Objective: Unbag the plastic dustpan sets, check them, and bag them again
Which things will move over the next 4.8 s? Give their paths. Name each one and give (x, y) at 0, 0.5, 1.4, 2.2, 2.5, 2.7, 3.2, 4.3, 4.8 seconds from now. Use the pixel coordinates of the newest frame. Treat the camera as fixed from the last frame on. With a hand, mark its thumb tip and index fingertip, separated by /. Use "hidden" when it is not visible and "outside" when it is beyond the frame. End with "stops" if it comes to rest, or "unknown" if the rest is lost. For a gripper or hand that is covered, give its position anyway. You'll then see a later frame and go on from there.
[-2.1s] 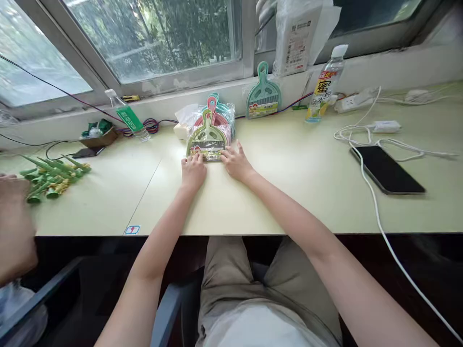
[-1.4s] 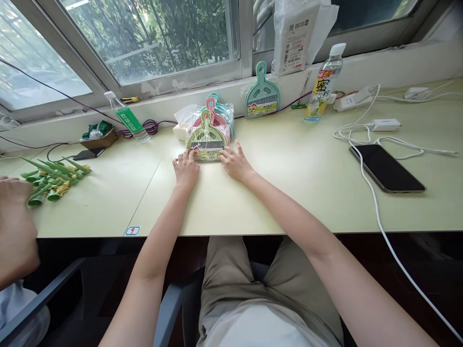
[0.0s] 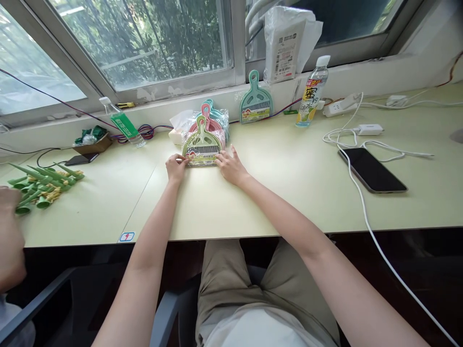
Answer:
right hand: (221, 165)/(215, 162) (217, 168)/(206, 162) (199, 167)/(192, 165) (191, 167)/(187, 165) (191, 167)/(188, 165) (193, 168)/(189, 165) (205, 170)/(197, 165) (224, 171)/(214, 167) (228, 167)/(217, 163)

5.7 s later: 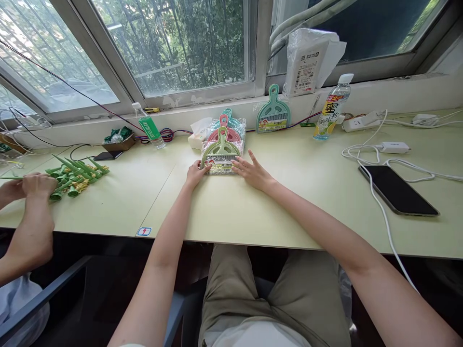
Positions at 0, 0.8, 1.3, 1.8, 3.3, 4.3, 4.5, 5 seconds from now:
left hand: (212, 165)/(206, 167) (207, 165)/(205, 165) (207, 165)/(204, 166) (207, 165)/(203, 166) (205, 165)/(203, 167) (206, 162)/(204, 167) (204, 160)/(204, 166) (216, 165)/(215, 160)
right hand: (243, 173)/(231, 168) (244, 172)/(236, 165) (247, 171)/(237, 164) (247, 171)/(238, 164) (248, 171)/(239, 164) (251, 172)/(239, 160) (252, 172)/(241, 157) (260, 163)/(259, 148)

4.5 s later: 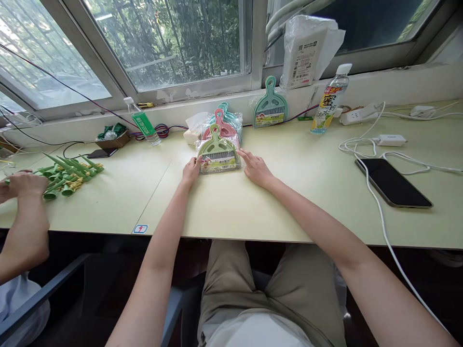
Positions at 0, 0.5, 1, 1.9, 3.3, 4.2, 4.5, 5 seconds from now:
teal dustpan: (271, 108) (271, 108) (271, 108) (269, 108) (300, 140) (280, 149) (272, 145) (279, 143)
teal hand brush: (271, 105) (271, 105) (271, 105) (269, 105) (299, 136) (279, 145) (270, 142) (277, 140)
yellow-green label card: (270, 119) (270, 119) (270, 119) (268, 119) (301, 152) (283, 159) (277, 153) (282, 153)
clear plastic bag: (271, 111) (271, 111) (271, 111) (269, 110) (300, 144) (283, 152) (275, 149) (282, 147)
left hand: (200, 156)/(201, 162) (212, 161)/(211, 155) (238, 180)/(231, 188) (233, 175)/(227, 183) (278, 156)/(275, 159) (265, 155)/(261, 151) (260, 152)/(256, 148) (263, 152)/(257, 146)
right hand: (248, 167)/(237, 152) (257, 158)/(256, 143) (284, 136)/(288, 128) (281, 119)/(287, 114) (319, 136)/(315, 140) (308, 139)/(305, 147) (290, 149)/(288, 158) (297, 144)/(298, 143)

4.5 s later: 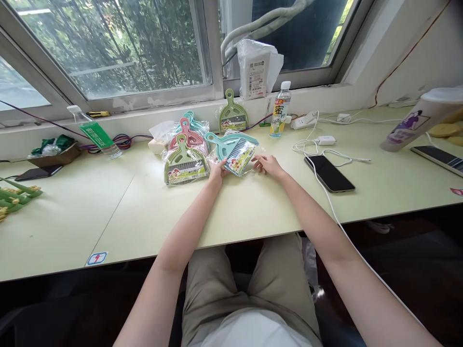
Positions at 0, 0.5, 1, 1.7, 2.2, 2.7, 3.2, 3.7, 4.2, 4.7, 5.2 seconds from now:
teal dustpan: (235, 152) (240, 150) (244, 152) (258, 161) (284, 139) (279, 141) (261, 145) (250, 162) (253, 172) (257, 177) (256, 183)
teal hand brush: (233, 149) (238, 147) (242, 150) (257, 161) (283, 136) (278, 139) (260, 143) (248, 160) (250, 170) (253, 173) (286, 161)
yellow-green label card: (242, 159) (246, 158) (251, 157) (266, 156) (296, 140) (290, 142) (276, 145) (286, 145) stops
clear plastic bag: (237, 155) (242, 153) (246, 156) (245, 168) (250, 159) (234, 150) (228, 153) stops
left hand: (227, 159)/(224, 155) (229, 159)/(224, 153) (221, 157)/(225, 155) (233, 157)/(234, 157) (229, 161)/(231, 163) (235, 163)/(216, 155) (240, 162)/(236, 151) (236, 159)/(239, 158) (240, 158)/(247, 161) (245, 160)/(251, 165) unknown
right hand: (253, 154)/(252, 162) (257, 149)/(259, 148) (254, 158)/(260, 147) (267, 156)/(267, 150) (295, 144)/(299, 139) (288, 143)/(291, 144) (275, 150)/(279, 142) (286, 149)/(281, 147) (260, 151)/(258, 158) (257, 155)/(253, 164) (280, 144)/(265, 155)

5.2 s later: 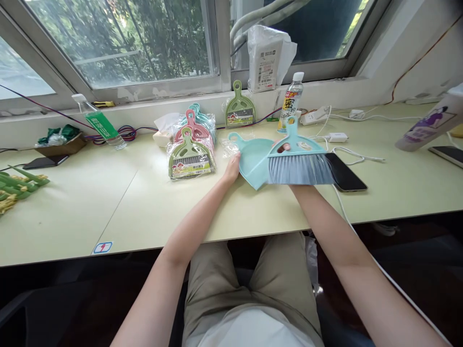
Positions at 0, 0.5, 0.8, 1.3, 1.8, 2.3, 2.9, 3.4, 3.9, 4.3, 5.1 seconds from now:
teal dustpan: (262, 179) (260, 185) (259, 185) (262, 185) (256, 175) (257, 175) (258, 177) (260, 178) (257, 169) (256, 170) (268, 172)
teal hand brush: (297, 156) (294, 155) (287, 166) (285, 165) (290, 162) (290, 161) (291, 162) (289, 155) (277, 161) (267, 167) (267, 169)
right hand: (291, 139)/(273, 151) (297, 137)/(294, 146) (289, 149)/(291, 154) (278, 158)/(282, 159) (288, 153)/(287, 154) (295, 145)/(291, 147) (282, 154)/(288, 156) (285, 148)/(289, 147) unknown

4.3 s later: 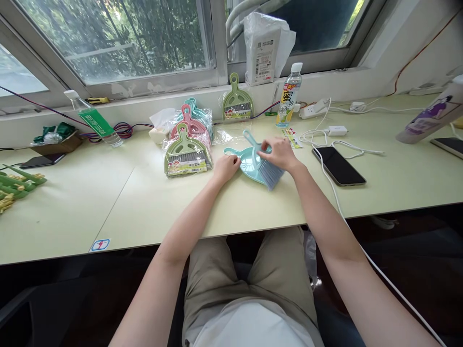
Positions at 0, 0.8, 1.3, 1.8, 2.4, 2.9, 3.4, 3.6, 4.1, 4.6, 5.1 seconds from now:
teal dustpan: (252, 166) (265, 167) (265, 168) (265, 167) (265, 166) (259, 160) (252, 154) (248, 152) stops
teal hand brush: (263, 162) (263, 164) (263, 165) (262, 164) (263, 163) (257, 157) (250, 151) (246, 149) stops
yellow-green label card: (292, 138) (292, 138) (292, 138) (292, 138) (292, 138) (292, 138) (292, 138) (293, 134) (278, 142) (281, 140) (255, 157)
left hand: (239, 158)/(236, 168) (237, 160)/(245, 156) (236, 161)/(242, 160) (235, 161)/(241, 162) (236, 163)/(242, 162) (238, 149)/(233, 132) (242, 157)/(237, 147) (235, 153)/(233, 148) (239, 155)/(230, 147) (240, 156)/(231, 148) (239, 152)/(233, 148)
right hand: (258, 151)/(263, 151) (252, 161)/(253, 159) (251, 162)/(252, 159) (251, 163)/(252, 160) (252, 163)/(252, 160) (252, 152)/(255, 150) (272, 141)/(268, 140) (283, 149)/(286, 140) (285, 150)/(292, 146) (293, 142)/(293, 133) (261, 141)/(261, 139)

